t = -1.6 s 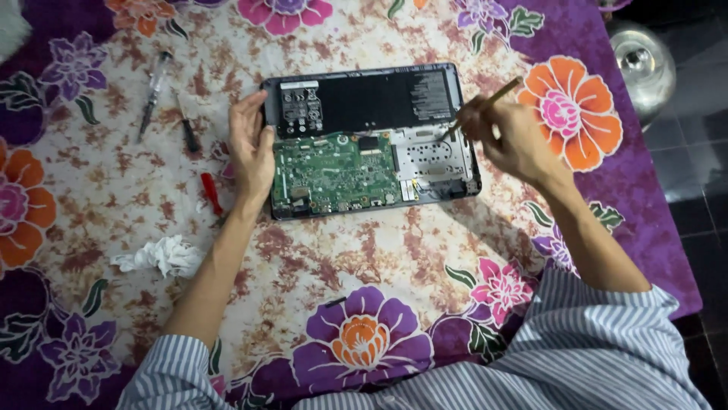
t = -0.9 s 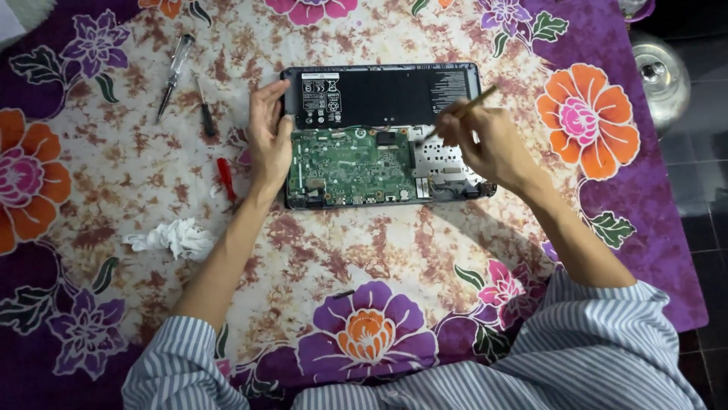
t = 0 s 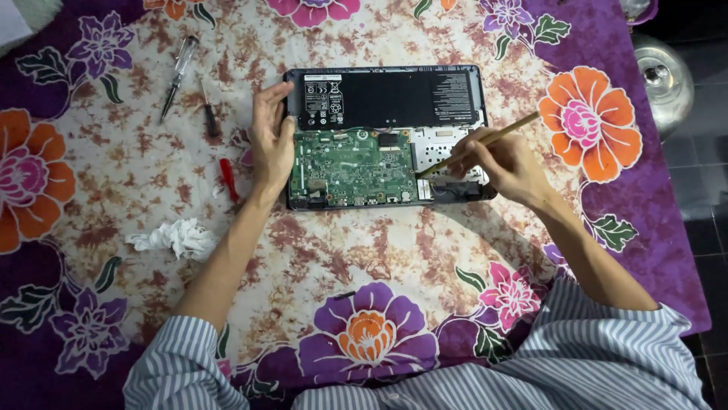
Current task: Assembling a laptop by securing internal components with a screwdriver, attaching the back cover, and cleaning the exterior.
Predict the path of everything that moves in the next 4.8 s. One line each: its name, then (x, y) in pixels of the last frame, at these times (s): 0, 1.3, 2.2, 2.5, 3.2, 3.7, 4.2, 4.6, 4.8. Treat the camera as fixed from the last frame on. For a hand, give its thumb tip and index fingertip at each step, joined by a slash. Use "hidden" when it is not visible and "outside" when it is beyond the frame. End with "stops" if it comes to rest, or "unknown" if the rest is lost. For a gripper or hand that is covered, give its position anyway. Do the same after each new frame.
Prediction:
wooden-handled brush: (478, 145) (476, 163) (454, 153) (415, 141) (321, 151) (328, 171) (367, 135) (333, 195) (338, 199)
left hand: (290, 119)/(285, 84) (291, 120)/(285, 89) (300, 119)/(274, 67) (317, 124)/(292, 81) (295, 116)/(297, 92) (294, 116)/(296, 93) (294, 144)/(301, 128) (318, 205)/(310, 200) (316, 204)/(312, 201)
right hand: (467, 147)/(452, 155) (467, 167)/(462, 183) (437, 159)/(427, 180) (396, 153)/(391, 169) (307, 165)/(318, 184) (313, 183)/(319, 193) (357, 162)/(358, 163) (328, 196)/(324, 190) (334, 199)/(327, 195)

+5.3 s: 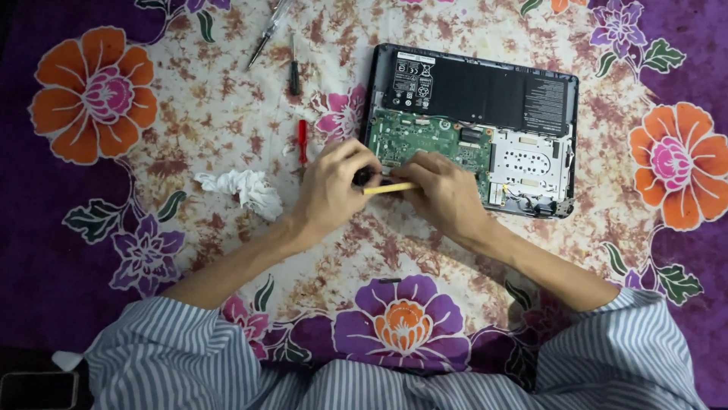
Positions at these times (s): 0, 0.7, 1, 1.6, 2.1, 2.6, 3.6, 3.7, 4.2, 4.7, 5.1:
wooden-handled brush: (406, 187) (404, 194) (397, 196) (400, 185) (395, 164) (392, 162) (487, 103) (480, 112) (456, 134) (416, 111) (481, 113)
left hand: (378, 175)/(375, 172) (374, 176)/(380, 175) (369, 178)/(374, 177) (376, 174)/(375, 172) (376, 181)/(376, 163) (375, 171)/(373, 164) (387, 170)/(386, 165) (387, 169)/(387, 165) (360, 163)/(366, 141) (354, 151)/(367, 120) (365, 160)/(365, 123)
right hand: (401, 182)/(397, 176) (397, 190)/(398, 183) (390, 184)/(395, 177) (390, 185)/(393, 172) (394, 173)/(395, 164) (395, 171)/(398, 161) (461, 117)/(452, 122) (448, 127)/(449, 128) (426, 160)/(428, 170) (389, 129)/(384, 152) (452, 130)/(457, 153)

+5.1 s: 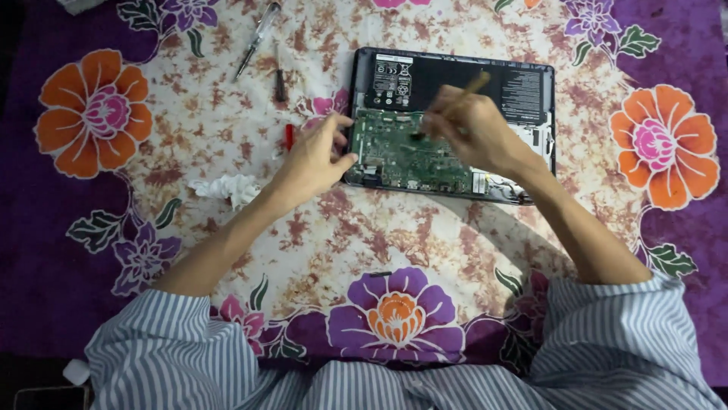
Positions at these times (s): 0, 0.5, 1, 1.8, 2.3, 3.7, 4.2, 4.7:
wooden-handled brush: (453, 105) (569, 113) (540, 53) (464, 1) (380, 13) (549, 99) (556, 103) (609, 111)
left hand: (351, 159)/(349, 123) (359, 156)/(357, 111) (390, 113)/(372, 67) (388, 88)/(357, 51) (348, 85)/(357, 57) (363, 81)/(356, 61) stops
right hand: (426, 123)/(434, 144) (540, 110)/(530, 117) (508, 66)/(499, 69) (443, 25)/(438, 31) (371, 39)/(369, 52) (523, 109)/(510, 120) (530, 113)/(519, 123) (584, 121)/(572, 133)

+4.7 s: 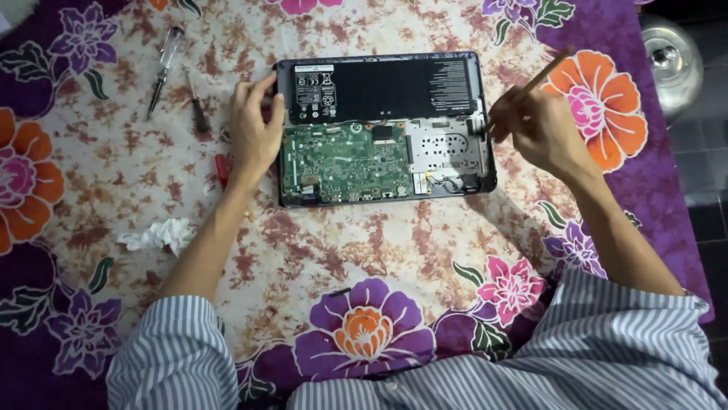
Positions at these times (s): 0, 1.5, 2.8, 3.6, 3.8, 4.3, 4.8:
wooden-handled brush: (523, 93) (525, 100) (369, 145) (507, 11) (495, 13) (390, 23) (400, 47)
right hand: (502, 107)/(494, 121) (510, 112)/(497, 111) (353, 179)/(357, 187) (498, 33)/(486, 44) (489, 31)/(490, 57) (380, 51)/(379, 63) (392, 84)/(391, 93)

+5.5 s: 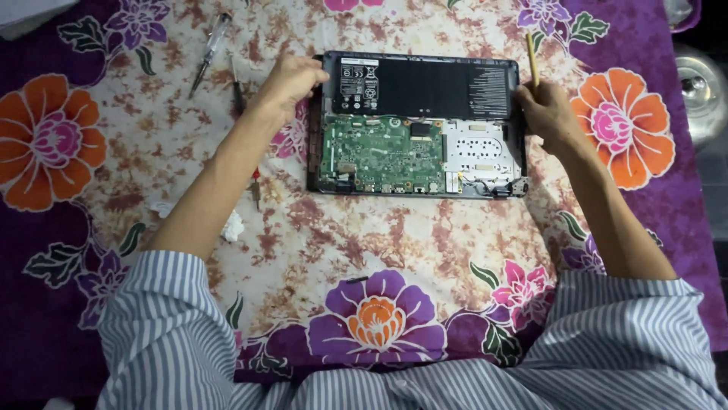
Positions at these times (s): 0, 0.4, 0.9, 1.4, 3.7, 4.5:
wooden-handled brush: (533, 71) (540, 61) (390, 93) (251, 124) stops
laptop with exposed motherboard: (421, 124) (420, 122) (411, 128) (408, 134) (406, 206) (406, 206)
black laptop back cover: hidden hidden hidden hidden (347, 71) (408, 117)
left hand: (327, 79)/(326, 67) (316, 75)/(319, 48) (319, 95)/(308, 73) (311, 81)/(306, 75) (349, 67)/(387, 88) (314, 155)/(290, 175)
right hand: (519, 86)/(514, 100) (530, 79)/(521, 91) (347, 68)/(339, 76) (328, 26)/(318, 37) outside (505, 137)/(503, 119)

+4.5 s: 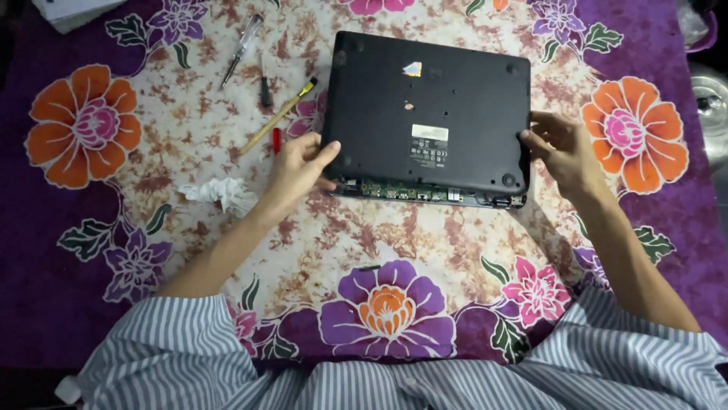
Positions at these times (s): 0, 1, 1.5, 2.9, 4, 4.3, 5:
black laptop back cover: (429, 112) (428, 131) stops
crumpled white tissue: (220, 195) (220, 195) (220, 195) (364, 123) (427, 118) (347, 148) (342, 80)
left hand: (337, 145)/(315, 162) (351, 166)/(318, 182) (398, 177)/(388, 126) (328, 151)/(321, 107) (340, 143)/(322, 107) (331, 143)/(321, 107) (426, 203)/(442, 168)
right hand: (522, 135)/(520, 118) (513, 147)/(537, 123) (464, 155)/(479, 112) (365, 126)/(360, 121) (422, 152)/(419, 146) (347, 158)/(347, 152) (337, 80)/(341, 80)

